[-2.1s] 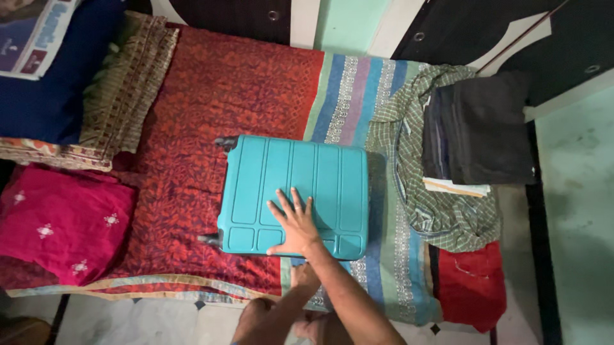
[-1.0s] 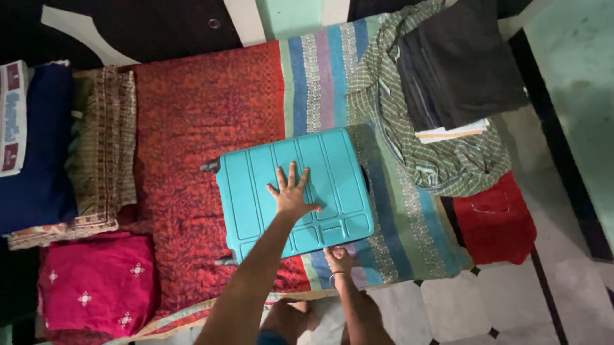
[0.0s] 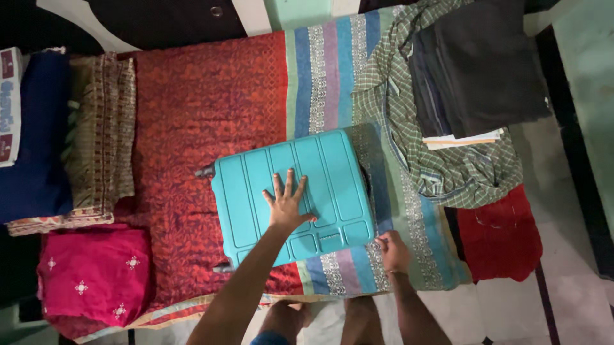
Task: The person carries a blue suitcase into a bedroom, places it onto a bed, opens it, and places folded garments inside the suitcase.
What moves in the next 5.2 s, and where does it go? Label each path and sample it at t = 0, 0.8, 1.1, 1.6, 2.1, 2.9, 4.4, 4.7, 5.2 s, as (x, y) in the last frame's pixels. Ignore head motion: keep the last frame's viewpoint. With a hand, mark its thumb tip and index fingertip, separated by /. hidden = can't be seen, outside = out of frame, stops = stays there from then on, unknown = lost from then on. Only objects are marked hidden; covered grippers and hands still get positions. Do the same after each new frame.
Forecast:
turquoise hard-shell suitcase: (293, 198) (294, 200) (296, 202) (297, 202) (299, 204) (296, 207) (273, 192) (273, 178) (271, 151)
left hand: (314, 223)/(304, 177) (314, 224)/(304, 179) (315, 224)/(306, 179) (316, 223)/(307, 180) (317, 224)/(307, 181) (315, 230)/(306, 189) (227, 185)/(215, 158) (225, 134)/(202, 122) (234, 119)/(214, 87)
right hand: (376, 238)/(383, 236) (377, 180)/(378, 176) (367, 146)/(366, 144) (360, 131)/(356, 126) (354, 126)/(354, 122) (314, 134)/(320, 126) (375, 138)/(373, 133) (336, 137)/(339, 106) (339, 88)/(362, 55)

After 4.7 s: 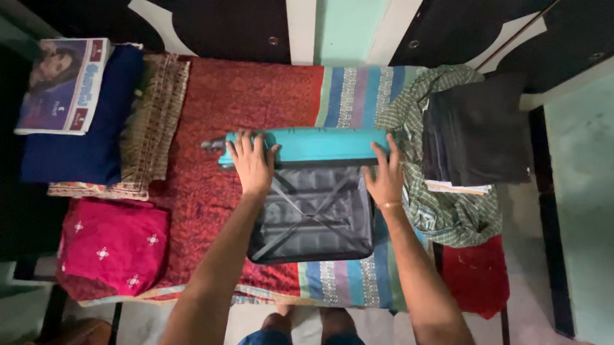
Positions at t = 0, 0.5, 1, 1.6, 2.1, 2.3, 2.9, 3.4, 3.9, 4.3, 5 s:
turquoise hard-shell suitcase: (309, 190) (309, 167) (308, 160) (314, 181) (312, 196) (314, 202) (310, 213) (311, 213) (311, 221) (310, 223) (317, 219)
left hand: (278, 147)/(261, 134) (285, 136)/(277, 109) (282, 103)/(281, 85) (354, 128)/(364, 117) (396, 177)/(404, 174) (397, 185)/(405, 179) (280, 284)/(273, 252) (269, 283)/(271, 273) (270, 290)/(273, 286) (257, 258)/(255, 251) (250, 231)/(252, 229)
right hand: (365, 167)/(374, 144) (371, 128)/(395, 108) (356, 207)/(373, 201) (308, 252)/(299, 263) (381, 220)/(384, 211) (409, 211)/(421, 204) (397, 236)/(404, 233) (336, 284)/(332, 269) (337, 291)/(337, 282) (304, 252)/(304, 246) (256, 221)/(250, 221)

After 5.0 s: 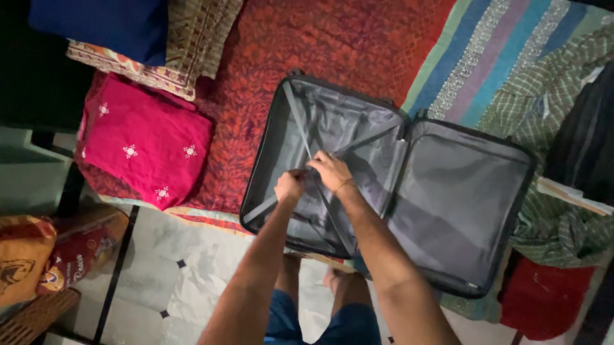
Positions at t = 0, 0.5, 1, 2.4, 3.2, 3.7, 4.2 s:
left hand: (303, 174)/(305, 173) (305, 176)/(304, 176) (317, 174)/(310, 173) (309, 244)/(301, 242) (304, 269)/(296, 250) (311, 251)/(306, 245) (315, 243)/(305, 242)
right hand: (317, 167)/(310, 165) (317, 169)/(315, 168) (321, 163)/(321, 155) (367, 119)/(366, 78) (380, 162)/(376, 145) (362, 157)/(360, 141) (343, 151)/(344, 137)

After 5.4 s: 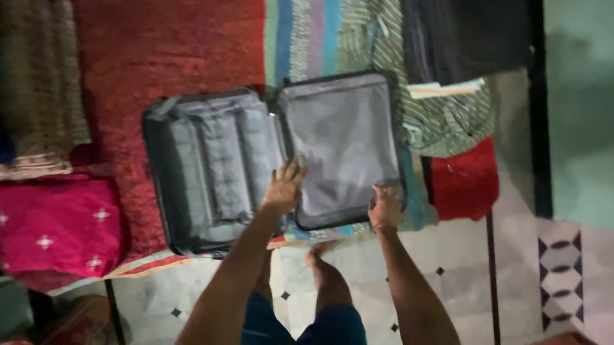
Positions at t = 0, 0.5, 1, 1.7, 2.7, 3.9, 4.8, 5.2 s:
left hand: (298, 195)/(305, 167) (312, 199)/(320, 168) (309, 200)/(314, 174) (309, 204)/(314, 173) (295, 202)/(304, 179) (293, 182)/(290, 171) (296, 153)/(290, 149) (294, 157)/(290, 155)
right hand: (371, 199)/(375, 187) (387, 207)/(395, 199) (388, 204)/(395, 196) (393, 193)/(393, 190) (304, 212)/(306, 210) (295, 152)/(295, 151) (288, 102)/(293, 101) (323, 90)/(329, 90)

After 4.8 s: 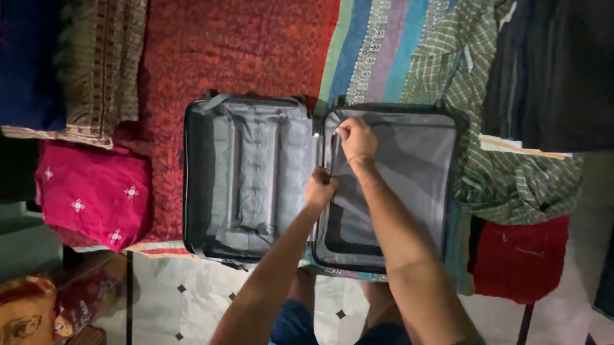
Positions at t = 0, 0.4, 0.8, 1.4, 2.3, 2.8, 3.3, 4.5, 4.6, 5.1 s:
thin-framed eyeglasses: (527, 251) (527, 251) (527, 251) (527, 251) (527, 251) (527, 251) (520, 246) outside outside hidden
left hand: (333, 180)/(328, 174) (330, 185)/(326, 181) (328, 189)/(323, 186) (422, 211)/(419, 193) (476, 268)/(477, 257) (458, 243)/(447, 215) (445, 230)/(439, 211) outside unknown
right hand: (338, 127)/(344, 127) (380, 121)/(387, 122) (455, 130)/(458, 135) (409, 185)/(404, 186) (471, 223)/(478, 210) (495, 252)/(513, 242) (485, 227)/(492, 220) outside outside unknown

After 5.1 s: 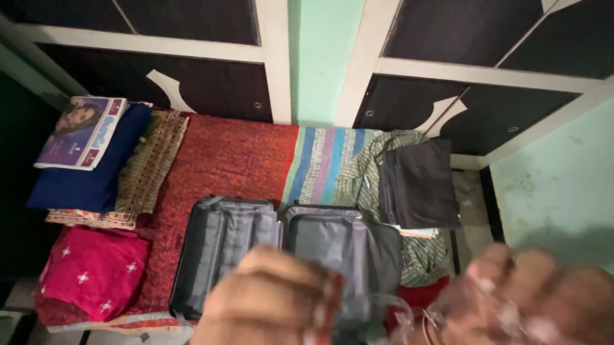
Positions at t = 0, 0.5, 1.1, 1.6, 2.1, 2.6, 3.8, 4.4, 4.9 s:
left hand: (324, 335)/(304, 335) outside (258, 319)/(247, 281) (335, 193)/(334, 177) (422, 249)/(424, 213) (612, 295)/outside outside outside (477, 280)/(486, 237)
right hand: (527, 314)/(518, 318) (514, 311)/(504, 306) (501, 277)/(494, 264) (373, 202)/(375, 193) (452, 252)/(459, 235) outside outside outside (499, 265)/(511, 247)

